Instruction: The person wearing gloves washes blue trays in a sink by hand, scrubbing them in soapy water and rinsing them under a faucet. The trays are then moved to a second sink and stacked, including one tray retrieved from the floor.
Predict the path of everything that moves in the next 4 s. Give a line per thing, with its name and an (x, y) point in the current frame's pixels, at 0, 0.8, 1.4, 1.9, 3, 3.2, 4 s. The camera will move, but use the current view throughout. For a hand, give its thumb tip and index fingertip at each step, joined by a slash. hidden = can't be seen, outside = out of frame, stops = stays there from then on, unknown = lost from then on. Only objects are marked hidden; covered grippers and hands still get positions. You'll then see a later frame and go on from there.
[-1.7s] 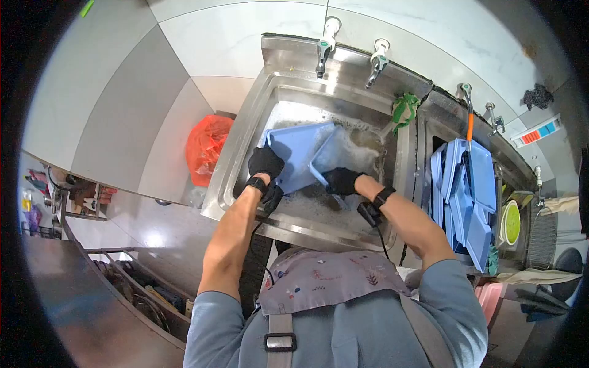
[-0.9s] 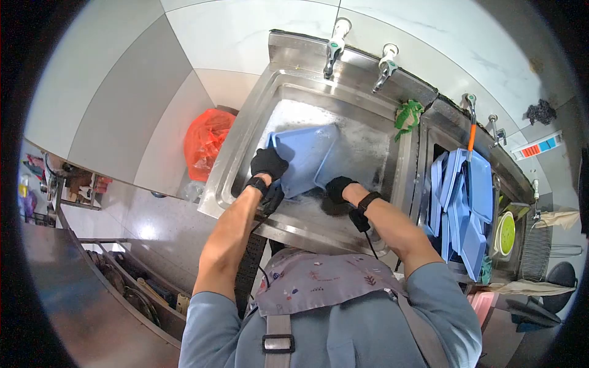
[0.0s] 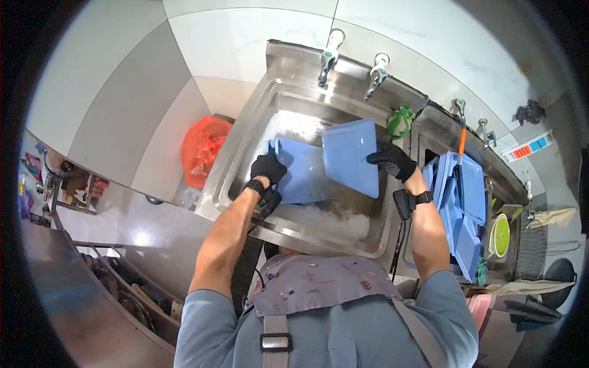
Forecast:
blue plastic tray: (352, 156) (362, 161) (424, 159) (481, 188) (469, 185) stops
blue plastic tray: (305, 171) (324, 182) (326, 177) (331, 183) (346, 190) (348, 190) (367, 182)
left hand: (281, 168)/(274, 166) (303, 168)/(297, 159) (311, 171)/(302, 163) (320, 176)/(312, 167) (330, 192)/(332, 178) (332, 189)/(338, 182) (300, 178)/(298, 177)
right hand: (371, 162)/(364, 151) (400, 181)/(396, 172) (438, 207)/(438, 198) (480, 218)/(484, 217) (327, 176)/(332, 184) (331, 180)/(338, 183) (367, 161)/(369, 160)

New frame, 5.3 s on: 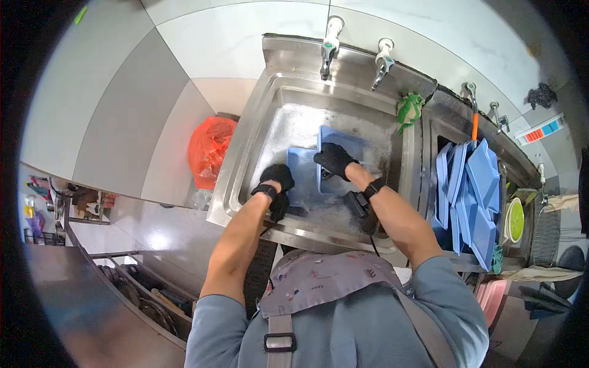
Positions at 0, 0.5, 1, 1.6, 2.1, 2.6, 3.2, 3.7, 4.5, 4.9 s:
blue plastic tray: (344, 164) (331, 156) (323, 165) (318, 162) (328, 167) (343, 151) (359, 141) (472, 139) (505, 202) (505, 202)
blue plastic tray: (306, 178) (342, 195) (342, 195) (342, 195) (342, 195) (342, 195) (342, 195) (342, 195) (342, 195) (334, 162)
left hand: (291, 179)/(287, 176) (305, 168)/(309, 151) (305, 154)/(305, 152) (295, 173)/(298, 167) (299, 171)/(300, 168) (304, 133)/(300, 138) (321, 144)/(319, 148) (374, 168)/(377, 162) (306, 176)/(295, 174) (300, 171)/(296, 168)
right hand: (315, 157)/(323, 160) (312, 174)/(302, 162) (328, 167)/(335, 147) (350, 180)/(352, 174) (359, 165)/(359, 161) (374, 128)/(372, 127) (388, 152)/(385, 143) (465, 199)/(477, 196) (429, 172)/(429, 161) (356, 157)/(363, 149)

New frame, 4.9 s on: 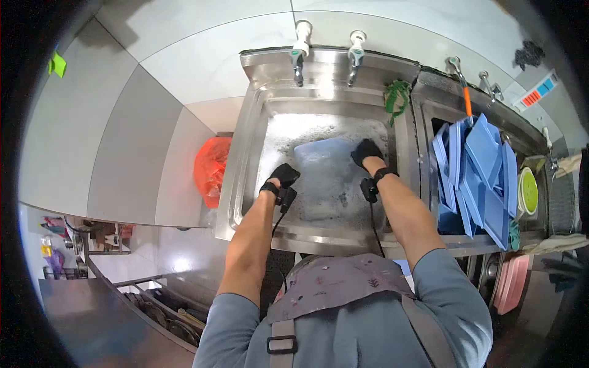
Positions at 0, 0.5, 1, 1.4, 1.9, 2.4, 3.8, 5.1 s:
blue plastic tray: (327, 164) (325, 162) (327, 164) (320, 155) (318, 147) (327, 140) (303, 146) (320, 153)
left hand: (299, 178)/(295, 175) (295, 164)/(289, 160) (305, 170)/(306, 157) (290, 169)/(291, 151) (282, 160)/(284, 155) (281, 158)/(277, 146) (275, 169)/(278, 158) (285, 173)/(291, 162)
right hand: (352, 155)/(359, 146) (352, 147)/(364, 141) (321, 158)/(325, 145) (321, 181)/(318, 178) (329, 137)/(324, 142) (354, 129)/(349, 127) (299, 195)/(303, 164) (331, 143)/(351, 124)

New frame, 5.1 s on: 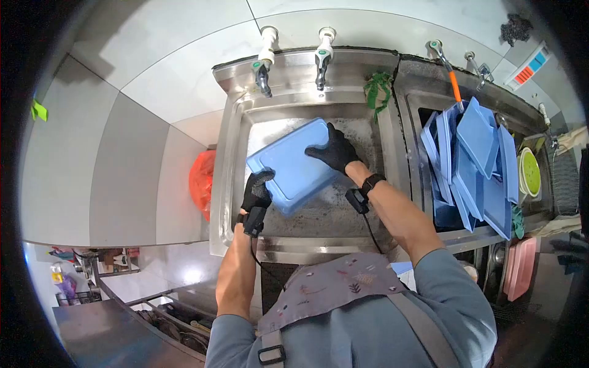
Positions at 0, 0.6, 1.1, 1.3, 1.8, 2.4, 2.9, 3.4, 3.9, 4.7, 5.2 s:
blue plastic tray: (294, 166) (299, 168) (289, 162) (293, 163) (302, 171) (310, 171) (312, 179) (312, 162) (316, 165) (318, 160) (324, 164)
left hand: (268, 186)/(272, 175) (274, 171)/(271, 162) (263, 166)/(262, 157) (267, 170)/(265, 160) (282, 176)/(283, 166) (286, 184)/(288, 175) (291, 185)/(290, 175) (288, 172)/(278, 161) (310, 195)/(304, 183) (271, 169)/(286, 176) (273, 154)/(285, 163)
right hand: (309, 151)/(330, 127) (312, 153)/(339, 126) (315, 169)/(320, 125) (313, 160)/(325, 121) (303, 155)/(319, 136) (279, 171)/(275, 154) (321, 138)/(322, 136) (331, 149)/(341, 141) (326, 157)/(336, 160) (315, 176)/(321, 147) (357, 204)/(359, 179)

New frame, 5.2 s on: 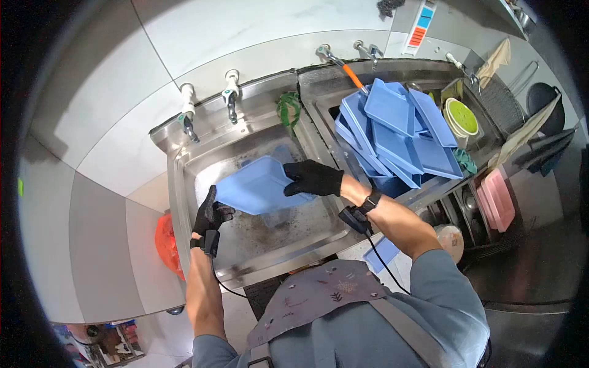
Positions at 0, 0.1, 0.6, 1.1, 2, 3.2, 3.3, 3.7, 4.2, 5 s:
blue plastic tray: (260, 186) (262, 181) (330, 158) (330, 146) (350, 124) (348, 135) stops
blue plastic tray: (281, 202) (281, 202) hidden hidden hidden (266, 188) (257, 186) (258, 188) (263, 189) (261, 170)
blue plastic tray: hidden hidden hidden hidden hidden hidden hidden (253, 190) (259, 191) (245, 202)
left hand: (214, 188)/(227, 194) (218, 184)/(228, 186) (283, 152)/(283, 138) (305, 137)/(308, 127) (334, 138)/(336, 144) (245, 210)/(246, 205) (243, 205)/(243, 197) (262, 203)/(259, 192) (264, 204)/(262, 190) (231, 213)/(230, 211)
right hand: (286, 196)/(284, 178) (300, 193)/(300, 176) (369, 189)/(363, 183) (367, 182)/(360, 175) (366, 165)/(369, 160) (281, 190)/(281, 189) (272, 192)/(271, 190) (259, 195)/(267, 193) (260, 196)/(268, 194) (268, 159)/(269, 160)

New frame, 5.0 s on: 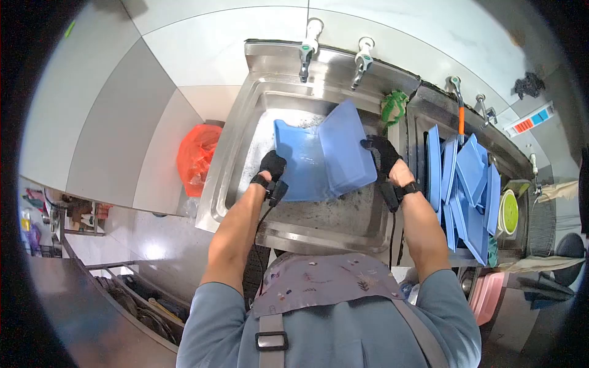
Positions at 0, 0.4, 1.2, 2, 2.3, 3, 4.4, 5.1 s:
blue plastic tray: (347, 149) (332, 150) (326, 166) (320, 169) (321, 164) (321, 160) (349, 135) (372, 175)
blue plastic tray: (302, 163) (296, 168) (288, 169) (281, 160) (284, 160) (281, 161) (302, 169) (328, 186)
left hand: (282, 165)/(282, 162) (272, 172)/(271, 168) (285, 180)/(281, 179) (278, 167)/(277, 162) (289, 171)/(286, 164) (283, 162)/(280, 162) (282, 175)/(284, 175) (300, 179)/(304, 179)
right hand: (362, 144)/(359, 144) (335, 157)/(338, 149) (313, 189)/(300, 181) (340, 178)/(341, 174) (302, 168)/(302, 162) (346, 175)/(347, 163) (385, 144)/(388, 130) (399, 190)/(396, 182)

